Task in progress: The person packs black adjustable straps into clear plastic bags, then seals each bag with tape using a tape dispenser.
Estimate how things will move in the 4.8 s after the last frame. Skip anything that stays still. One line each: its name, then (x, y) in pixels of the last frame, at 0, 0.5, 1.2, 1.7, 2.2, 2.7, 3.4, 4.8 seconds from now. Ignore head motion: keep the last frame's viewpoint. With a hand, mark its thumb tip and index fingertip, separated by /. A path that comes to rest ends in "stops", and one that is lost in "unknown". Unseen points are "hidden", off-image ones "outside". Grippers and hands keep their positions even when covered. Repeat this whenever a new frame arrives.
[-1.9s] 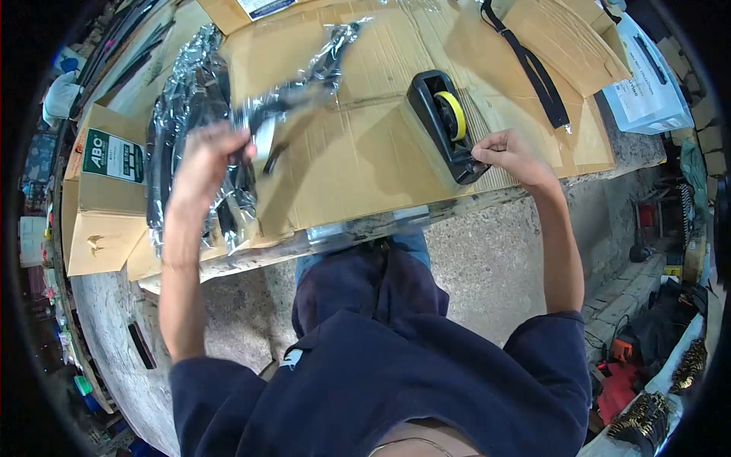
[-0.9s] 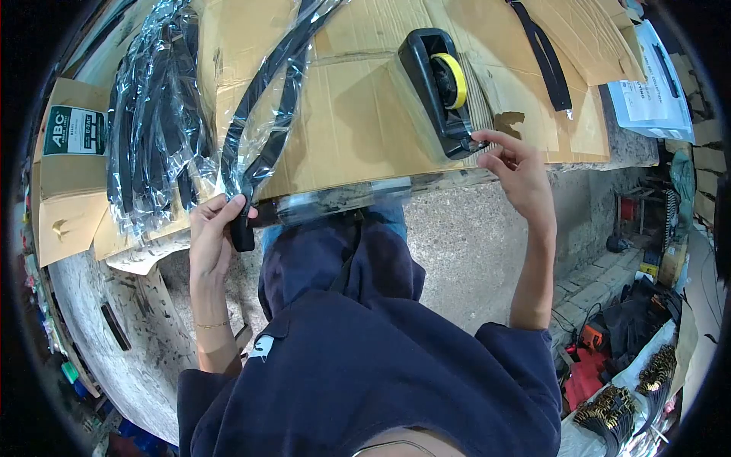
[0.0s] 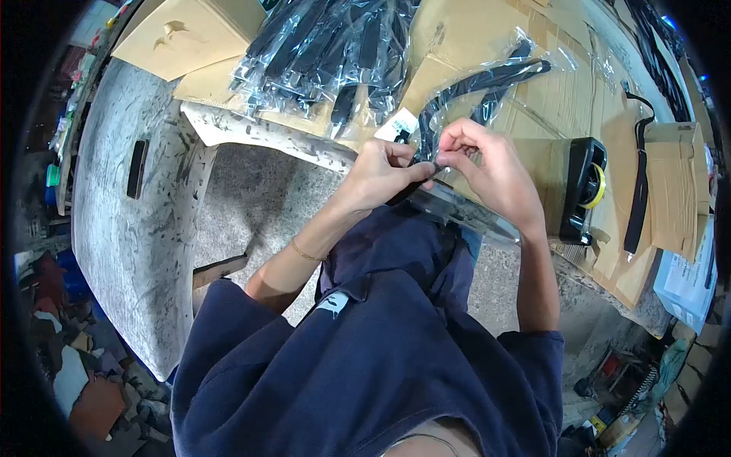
black adjustable strap in clear plastic sleeves: (445, 112) (445, 116) (463, 117) (494, 116) (531, 96) (530, 96) (533, 82) (518, 63)
left hand: (429, 171)/(419, 181) (436, 172)/(436, 177) (447, 164)/(444, 174) (459, 118)/(480, 83) (510, 112)/(505, 109) (520, 92)/(521, 88) (536, 75)/(538, 68) (524, 56)/(503, 43)
right hand: (448, 156)/(447, 147) (447, 158)/(445, 155) (470, 172)/(479, 147) (495, 154)/(487, 129) (549, 39)/(538, 52) (555, 97)/(549, 83) (557, 77)/(559, 71) (531, 70)/(537, 62)

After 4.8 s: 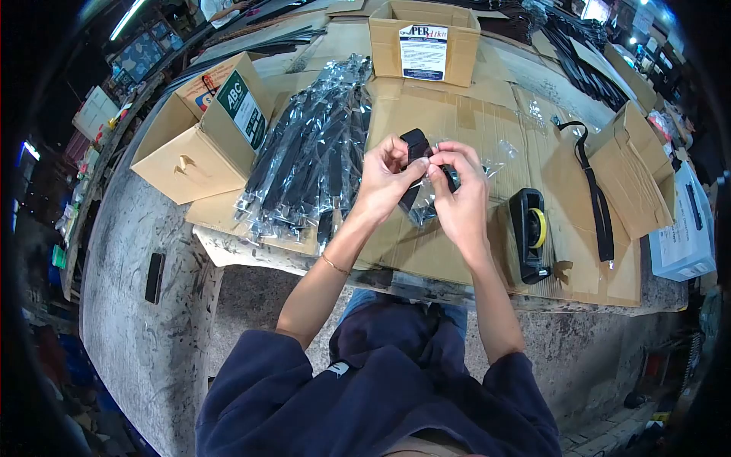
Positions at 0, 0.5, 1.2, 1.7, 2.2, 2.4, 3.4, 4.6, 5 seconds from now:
left hand: (426, 161)/(409, 159) (425, 161)/(407, 159) (423, 165)/(425, 148) (431, 166)/(432, 143) (431, 165)/(432, 145) (433, 169)/(437, 144) (435, 168)/(438, 143) (432, 164)/(435, 148) (435, 164)/(428, 146)
right hand: (432, 170)/(435, 162) (436, 171)/(439, 159) (438, 167)/(445, 155) (442, 169)/(445, 159) (443, 169)/(446, 159) (440, 171)/(442, 162) (446, 171)/(447, 161) (441, 170)/(440, 160) (452, 163)/(452, 146)

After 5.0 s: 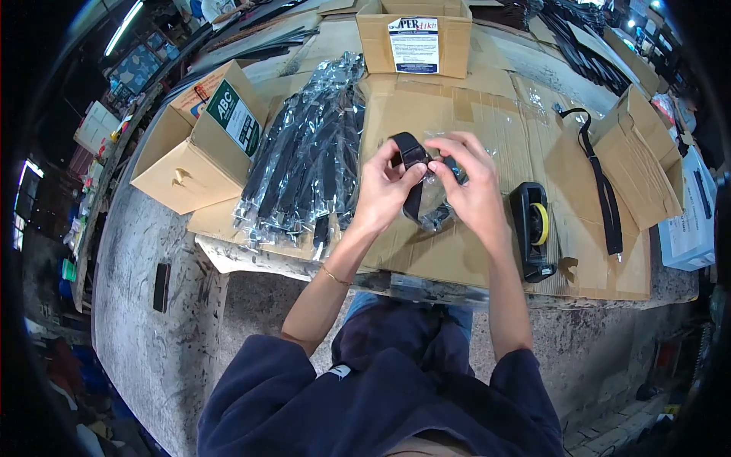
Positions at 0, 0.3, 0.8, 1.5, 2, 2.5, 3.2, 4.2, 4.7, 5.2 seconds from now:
black adjustable strap in clear plastic sleeves: (419, 167) (431, 151) outside (521, 18) (529, 23) (522, 24) (510, 18) (462, 45) (451, 99) (412, 161)
left hand: (423, 164)/(414, 146) (421, 141)/(411, 125) outside outside outside outside outside outside (451, 36)/(448, 26) unknown
right hand: (439, 163)/(438, 144) (446, 141)/(439, 129) outside outside outside outside outside (482, 0)/outside (513, 67)/(537, 24) unknown

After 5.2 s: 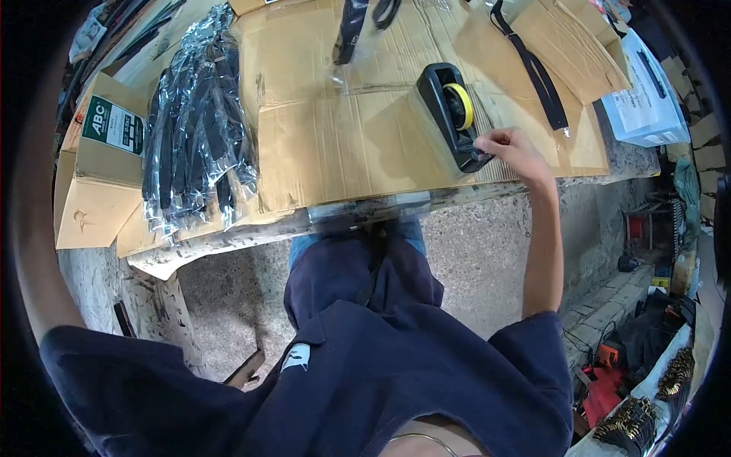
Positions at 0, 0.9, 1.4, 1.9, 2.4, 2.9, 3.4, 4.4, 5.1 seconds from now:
black adjustable strap in clear plastic sleeves: (262, 77) (264, 165) (269, 179) (259, 197) (238, 201) (242, 195) (242, 196) (255, 184) (279, 176)

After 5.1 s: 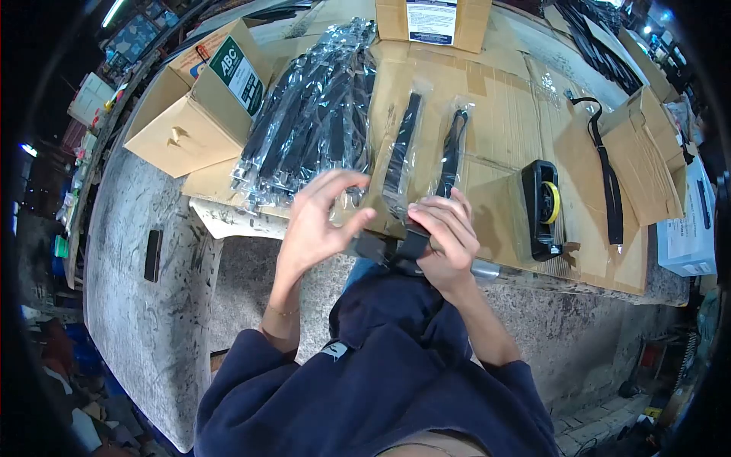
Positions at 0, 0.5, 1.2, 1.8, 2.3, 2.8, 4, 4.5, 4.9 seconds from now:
black adjustable strap in clear plastic sleeves: (417, 206) (443, 185) (462, 92) (480, 85) outside outside (501, 47) (467, 111) (471, 119)
left hand: (372, 216)/(373, 190) (425, 185)/(424, 172) (460, 103)/(461, 109) (473, 103)/(473, 84) unknown
right hand: (412, 229)/(410, 217) (435, 175)/(430, 168) outside outside unknown

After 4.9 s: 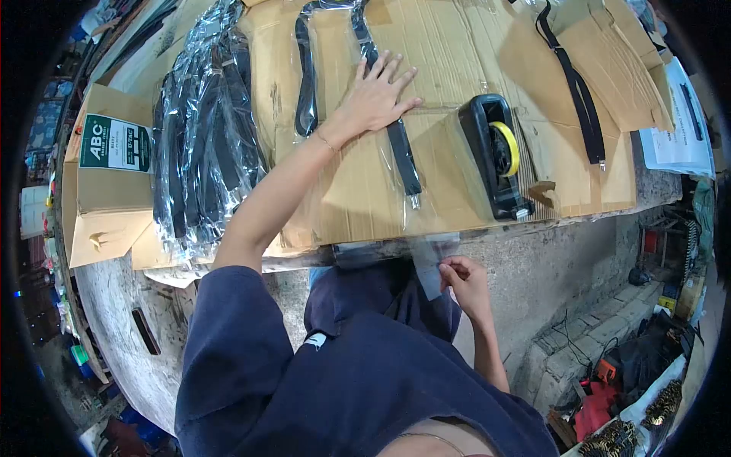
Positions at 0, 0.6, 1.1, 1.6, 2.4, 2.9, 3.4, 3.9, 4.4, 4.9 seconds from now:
black adjustable strap in clear plastic sleeves: (368, 69) (375, 91) (370, 96) (374, 94) (372, 87) (375, 81) stops
left hand: (418, 102)/(413, 68) (417, 206)/(420, 165) (414, 247)/(411, 238) (406, 273)/(419, 211) (401, 239)/(391, 187) (405, 197)/(405, 175) stops
right hand: (441, 266)/(441, 264) (458, 295)/(450, 266) (430, 256)/(428, 216) (431, 248)/(419, 244) (415, 164)/(412, 158) (434, 195)/(441, 179) (520, 195)/(517, 196) (526, 225)/(528, 209) (526, 229)/(523, 210) (521, 254)/(521, 226)

